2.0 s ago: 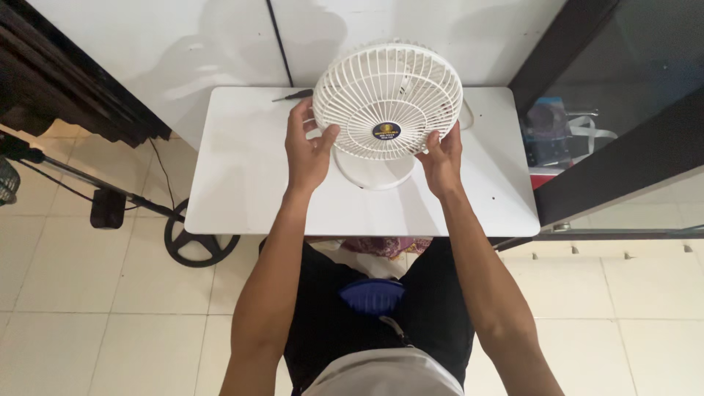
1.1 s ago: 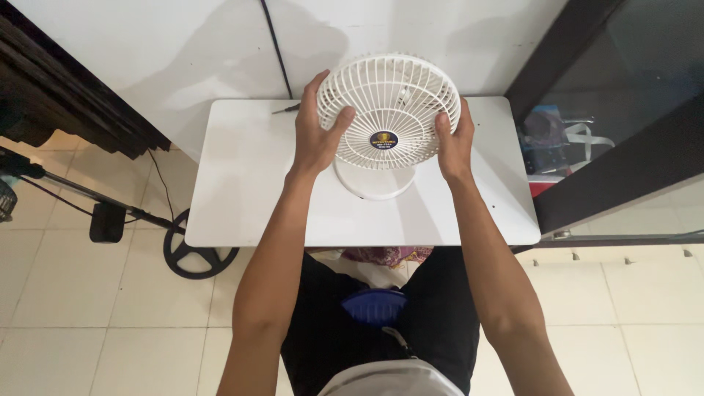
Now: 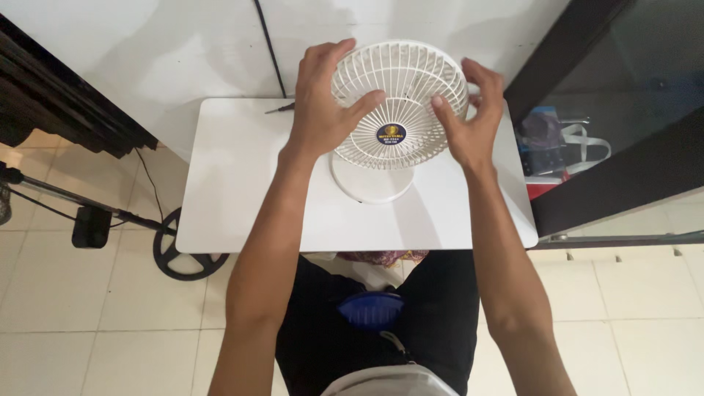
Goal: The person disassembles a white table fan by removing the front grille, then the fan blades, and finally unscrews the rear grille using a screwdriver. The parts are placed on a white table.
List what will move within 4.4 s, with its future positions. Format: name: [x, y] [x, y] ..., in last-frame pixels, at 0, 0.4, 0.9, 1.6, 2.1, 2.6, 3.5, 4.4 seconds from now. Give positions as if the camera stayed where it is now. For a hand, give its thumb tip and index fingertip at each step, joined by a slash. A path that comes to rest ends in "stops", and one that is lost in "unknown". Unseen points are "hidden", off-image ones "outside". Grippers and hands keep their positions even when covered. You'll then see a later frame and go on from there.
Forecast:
left hand: [382, 98]/[352, 43] [399, 101]/[380, 45] [393, 96]/[374, 40] [394, 97]/[377, 44] [393, 92]/[378, 46] [391, 91]/[376, 45] [394, 81]/[358, 52] [390, 80]/[349, 69]
right hand: [433, 101]/[466, 63] [411, 93]/[435, 48] [406, 84]/[439, 45] [407, 87]/[434, 43] [407, 91]/[413, 40] [404, 87]/[411, 39] [418, 72]/[454, 51] [423, 66]/[463, 71]

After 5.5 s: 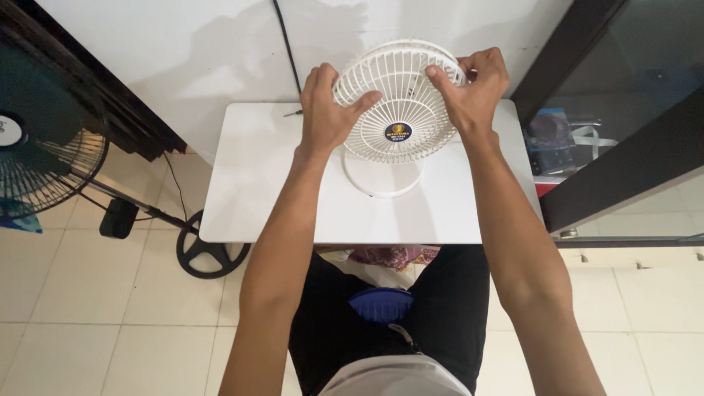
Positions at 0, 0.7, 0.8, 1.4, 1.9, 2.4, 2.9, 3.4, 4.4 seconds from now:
white front fan grille: [398, 110] [397, 118] [394, 116] [392, 137] [385, 169] [381, 176] [374, 193] [394, 206] [363, 202]
left hand: [383, 96]/[341, 88] [376, 92]/[339, 94] [374, 90]/[339, 91] [351, 93]/[336, 106] [331, 127]/[338, 122] [335, 137]/[343, 122] [335, 148]/[354, 141] [366, 160]/[370, 137] [376, 150]/[363, 136]
right hand: [428, 71]/[458, 74] [430, 72]/[459, 82] [433, 75]/[460, 82] [459, 96]/[455, 104] [454, 130]/[434, 147] [450, 141]/[427, 151] [425, 149]/[403, 160] [380, 196]/[366, 208] [411, 174]/[390, 165]

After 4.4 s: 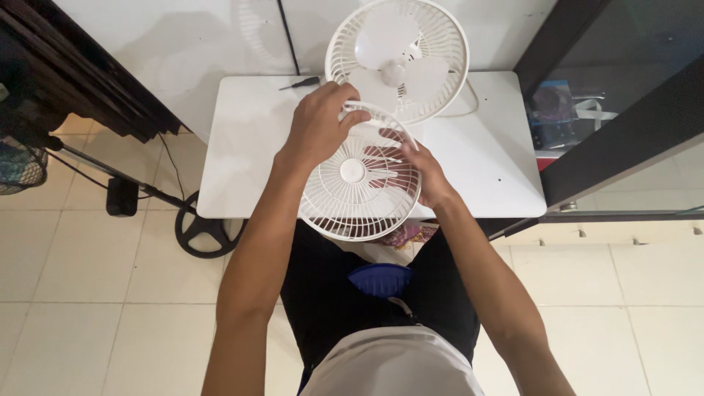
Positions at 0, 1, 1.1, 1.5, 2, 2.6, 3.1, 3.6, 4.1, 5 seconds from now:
white front fan grille: [355, 172] [307, 175] [303, 174] [289, 156] [276, 133] [271, 123] stops
left hand: [368, 116]/[354, 102] [250, 166]/[253, 163] [249, 168]/[254, 164] [247, 163]/[243, 150] [235, 145]/[227, 135] [229, 137]/[222, 126] [252, 132]/[227, 116] [274, 123]/[253, 99] [344, 86]/[329, 60] [375, 79]/[375, 64]
right hand: [403, 142]/[383, 135] [367, 166]/[360, 161] [362, 168]/[356, 162] [342, 164]/[340, 148] [323, 151]/[334, 131] [315, 155]/[328, 125] [354, 148]/[352, 144] [432, 126]/[431, 126] [428, 93]/[438, 86] [401, 84]/[405, 62]

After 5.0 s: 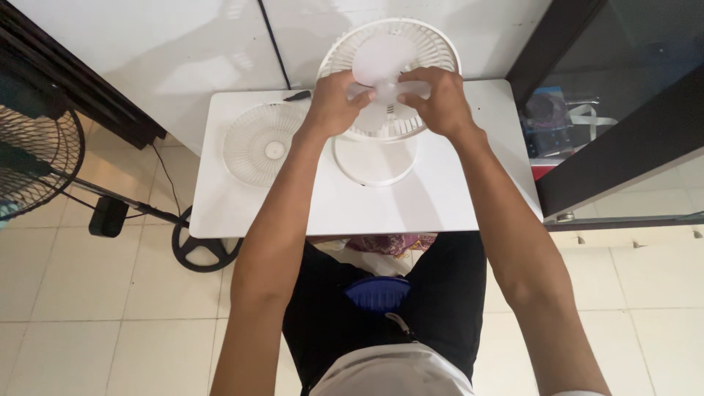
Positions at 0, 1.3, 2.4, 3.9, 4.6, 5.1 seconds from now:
translucent three-blade fan propeller: [386, 90] [387, 93] [390, 96] [387, 113] [380, 150] [371, 173]
left hand: [373, 95]/[373, 81] [396, 96]/[374, 82] [390, 91]/[380, 85] [379, 110]/[375, 96] [345, 157]/[345, 138] [331, 178]/[330, 156]
right hand: [400, 100]/[403, 78] [393, 105]/[399, 88] [391, 106]/[403, 87] [391, 122]/[402, 111] [398, 153]/[403, 128] [394, 179]/[402, 137]

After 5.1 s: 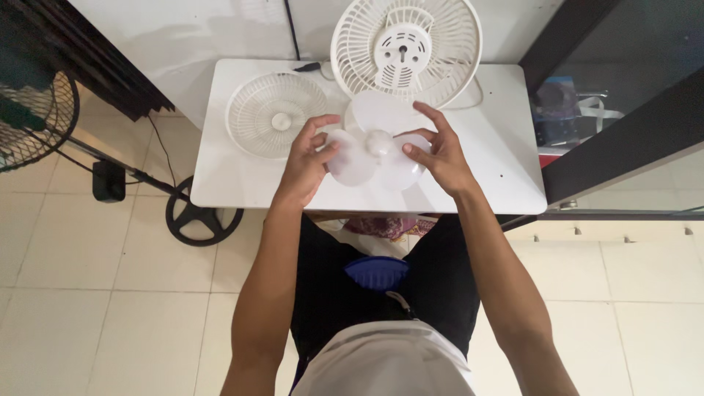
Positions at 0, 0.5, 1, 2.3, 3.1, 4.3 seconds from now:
translucent three-blade fan propeller: [378, 143] [358, 147] [361, 146] [309, 144] [281, 111] [278, 115]
left hand: [339, 146]/[338, 123] [315, 142]/[323, 138] [304, 133]/[325, 138] [275, 144]/[276, 136] [253, 109]/[246, 104] [257, 106]/[248, 102]
right hand: [403, 149]/[413, 106] [388, 183]/[385, 140] [387, 152]/[381, 141] [347, 142]/[344, 133] [318, 112]/[321, 95] [327, 121]/[326, 115]

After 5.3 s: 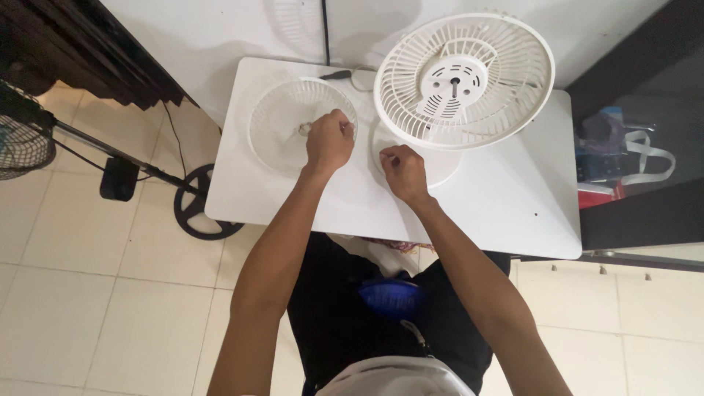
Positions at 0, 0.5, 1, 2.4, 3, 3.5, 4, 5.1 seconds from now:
white table fan body with rear grille: [455, 82] [455, 82] [454, 81] [458, 45] [461, 54] [452, 74] [453, 89] [454, 99]
left hand: [351, 126]/[346, 127] [362, 102]/[372, 102] [381, 94]/[395, 92] [390, 56]/[405, 64] [392, 65]/[405, 73] [381, 91]/[397, 94] [384, 106]/[396, 102] [325, 79]/[324, 73]
right hand: [384, 157]/[385, 153] [444, 155]/[445, 138] [524, 119]/[502, 101] [530, 68]/[508, 72] [533, 78]/[511, 82] [525, 105]/[505, 102] [524, 124]/[501, 123] [359, 118]/[361, 117]

